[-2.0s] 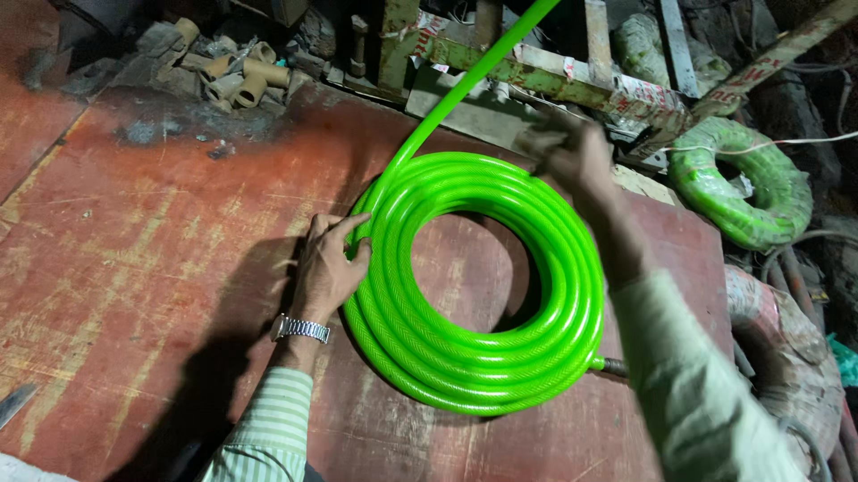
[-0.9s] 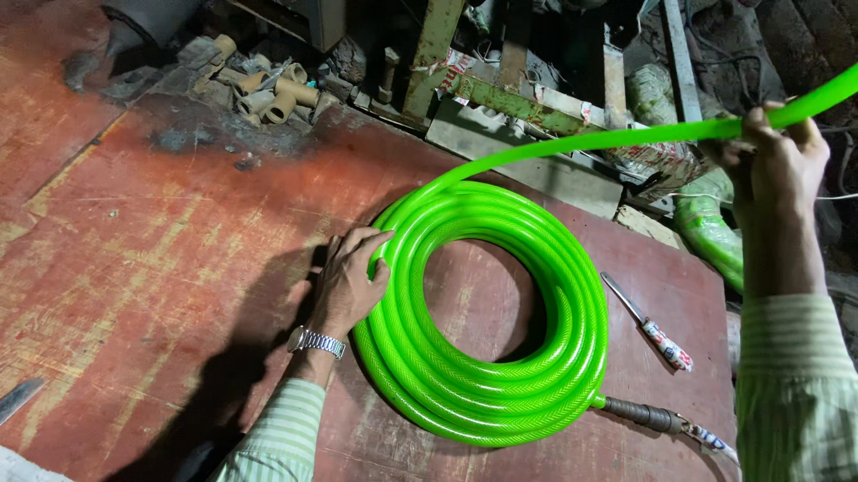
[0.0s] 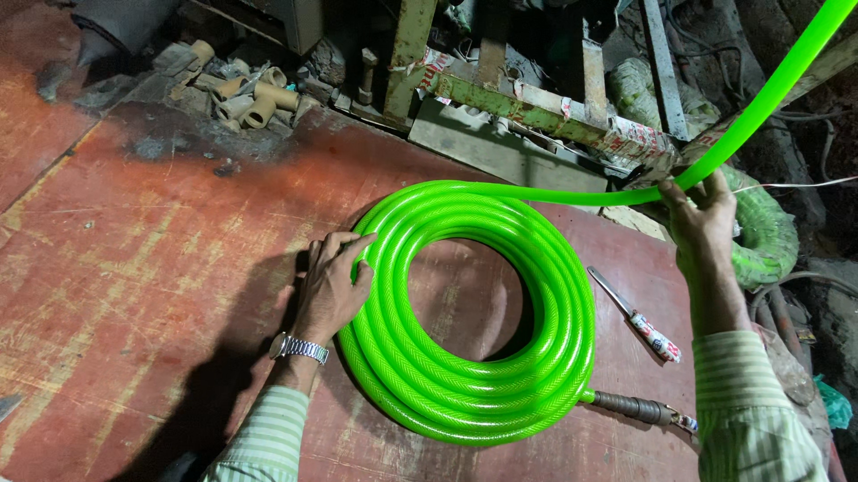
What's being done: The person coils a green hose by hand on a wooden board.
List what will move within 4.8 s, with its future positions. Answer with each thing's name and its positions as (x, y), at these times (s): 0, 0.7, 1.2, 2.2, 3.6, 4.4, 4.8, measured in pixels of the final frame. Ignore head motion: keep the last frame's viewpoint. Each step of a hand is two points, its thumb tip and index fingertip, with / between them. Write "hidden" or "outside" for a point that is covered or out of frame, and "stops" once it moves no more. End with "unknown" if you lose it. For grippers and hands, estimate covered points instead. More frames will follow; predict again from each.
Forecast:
bright green coiled hose: (466, 210) (468, 209) (470, 210) (473, 212) (485, 216) stops
left hand: (361, 266)/(373, 233) (364, 266)/(375, 237) (357, 261)/(365, 229) (361, 270)/(370, 241) (365, 297)/(375, 261) (383, 312)/(375, 257) (389, 321)/(376, 255)
right hand: (665, 181)/(679, 167) (636, 218)/(652, 202) (620, 241)/(635, 227) (597, 281)/(611, 267) (646, 321)/(660, 307) (608, 353)/(625, 330) (592, 354)/(617, 340)

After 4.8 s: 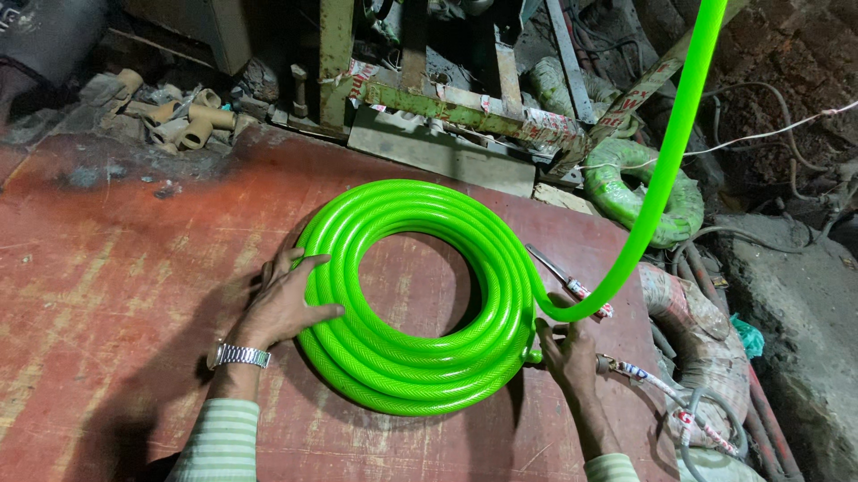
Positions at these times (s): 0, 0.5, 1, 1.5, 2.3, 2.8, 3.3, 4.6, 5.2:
bright green coiled hose: (417, 206) (425, 207) (430, 207) (450, 212) (458, 215) (451, 211) stops
left hand: (344, 313)/(324, 255) (319, 253)/(325, 240) (469, 254)/(480, 248) (542, 271)/(524, 242) (492, 325)/(498, 322) (473, 342)/(481, 341) (441, 356)/(453, 355) (404, 393)/(415, 390) (358, 329)/(363, 355)
right hand: (530, 317)/(552, 302) (535, 331)/(540, 303) (529, 352)/(536, 302) (527, 355)/(533, 302) (539, 326)/(550, 309) (531, 330)/(543, 309) (530, 330)/(540, 311) (500, 362)/(529, 350) (499, 367)/(530, 353)

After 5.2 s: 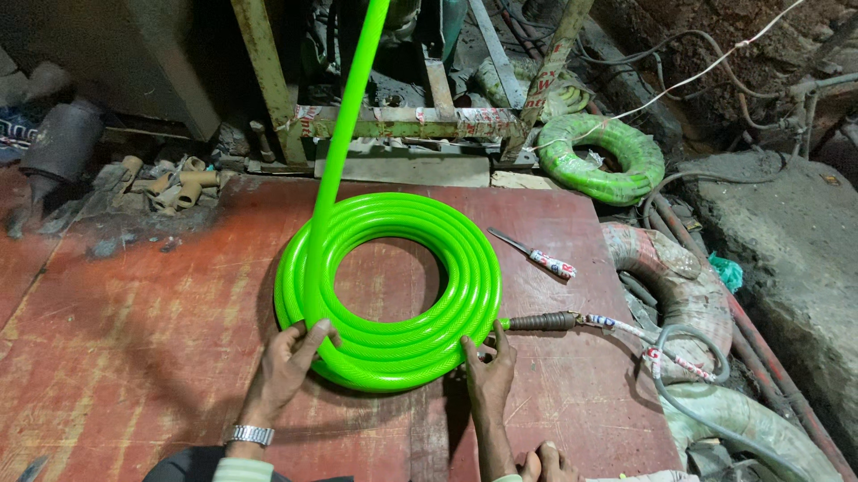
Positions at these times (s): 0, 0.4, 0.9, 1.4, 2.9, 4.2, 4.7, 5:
left hand: (323, 322)/(336, 344) (314, 337)/(313, 316) (307, 340)/(306, 326) (290, 315)/(269, 306) (283, 306)/(277, 267) (281, 284)/(283, 260) (284, 269)/(278, 251) (283, 268)/(284, 250)
right hand: (468, 339)/(499, 322) (469, 339)/(498, 323) (466, 341)/(498, 324) (472, 340)/(499, 324) (480, 339)/(501, 324) (517, 282)/(531, 271) (426, 123)/(439, 106) (417, 65)/(472, 45)

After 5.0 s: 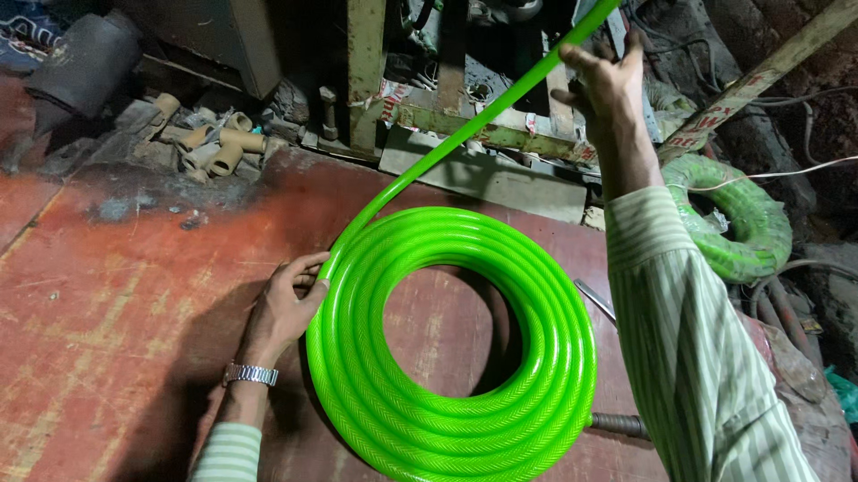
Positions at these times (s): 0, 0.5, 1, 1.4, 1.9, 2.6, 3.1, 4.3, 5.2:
left hand: (323, 283)/(327, 258) (325, 284)/(333, 247) (322, 282)/(339, 251) (323, 282)/(338, 250) (325, 283)/(341, 250) (325, 282)/(338, 250) (323, 277)/(339, 252) (339, 253)/(349, 228) (316, 274)/(322, 249)
right hand: (560, 61)/(633, 48) (599, 106)/(614, 104) (665, 161)/(677, 155) (633, 182)/(647, 173) (609, 208)/(621, 197) (602, 253)/(611, 239) (584, 273)/(593, 257) (574, 296)/(581, 283) (578, 312)/(586, 292)

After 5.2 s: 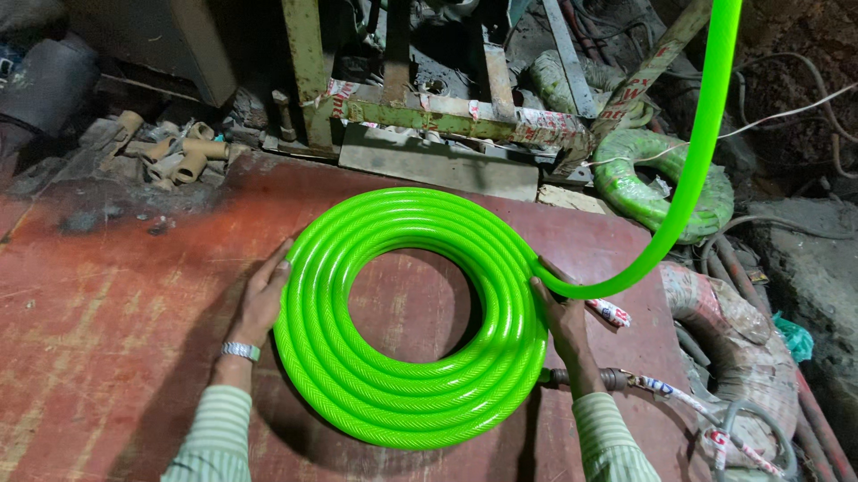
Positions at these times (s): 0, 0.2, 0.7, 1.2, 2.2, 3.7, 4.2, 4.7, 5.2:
bright green coiled hose: (413, 218) (417, 218) (416, 219) (418, 221) (430, 224) (452, 224) (431, 224) stops
left hand: (286, 266)/(291, 242) (288, 265)/(291, 242) (278, 289)/(273, 270) (283, 319)/(268, 301) (703, 393)/(636, 300) (392, 250)/(383, 222) (366, 278)/(354, 250) (361, 309)/(351, 285) (358, 350)/(355, 325)
right hand: (531, 277)/(538, 259) (530, 278)/(542, 258) (533, 281)/(547, 259) (530, 283)/(548, 260) (539, 314)/(556, 288) (539, 310)/(550, 295) (529, 318)/(549, 300) (526, 330)/(554, 307) (533, 338)/(559, 306)

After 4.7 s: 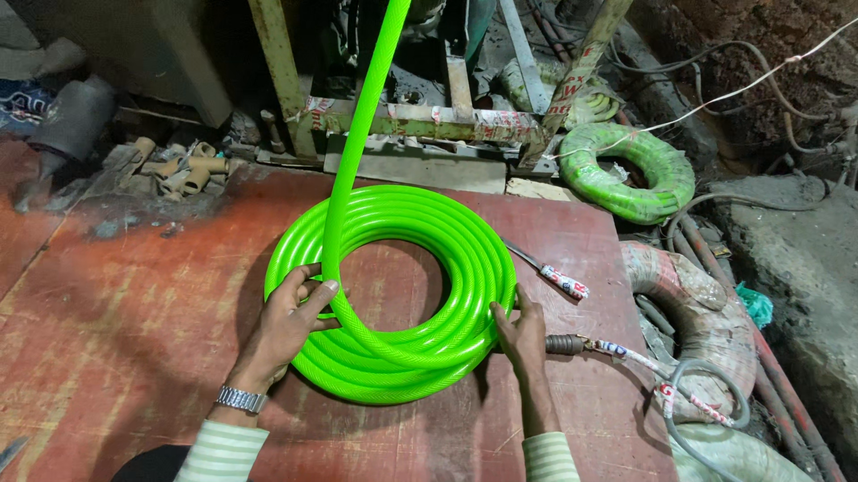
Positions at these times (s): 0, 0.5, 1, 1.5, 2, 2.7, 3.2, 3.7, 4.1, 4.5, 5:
bright green coiled hose: (391, 213) (389, 213) (389, 213) (386, 214) (386, 215) (384, 214) (385, 213) (383, 212) (378, 212) (369, 213) (369, 213)
left hand: (332, 285)/(326, 269) (331, 319)/(331, 302) (326, 343)/(328, 326) (320, 356)/(323, 340) (317, 362)/(318, 350) (313, 367)/(311, 364) (313, 372)/(294, 362) (298, 257)/(274, 234) (294, 240)/(292, 231) (271, 242)/(267, 229) (280, 252)/(274, 242)
right hand: (492, 307)/(519, 286) (494, 311)/(520, 284) (492, 311)/(520, 283) (492, 311)/(518, 282) (493, 312)/(519, 282) (494, 313)/(521, 285) (494, 313)/(522, 286) (487, 310)/(515, 290) (316, 398)/(327, 371) (330, 392)/(315, 370) (332, 394)/(318, 370)

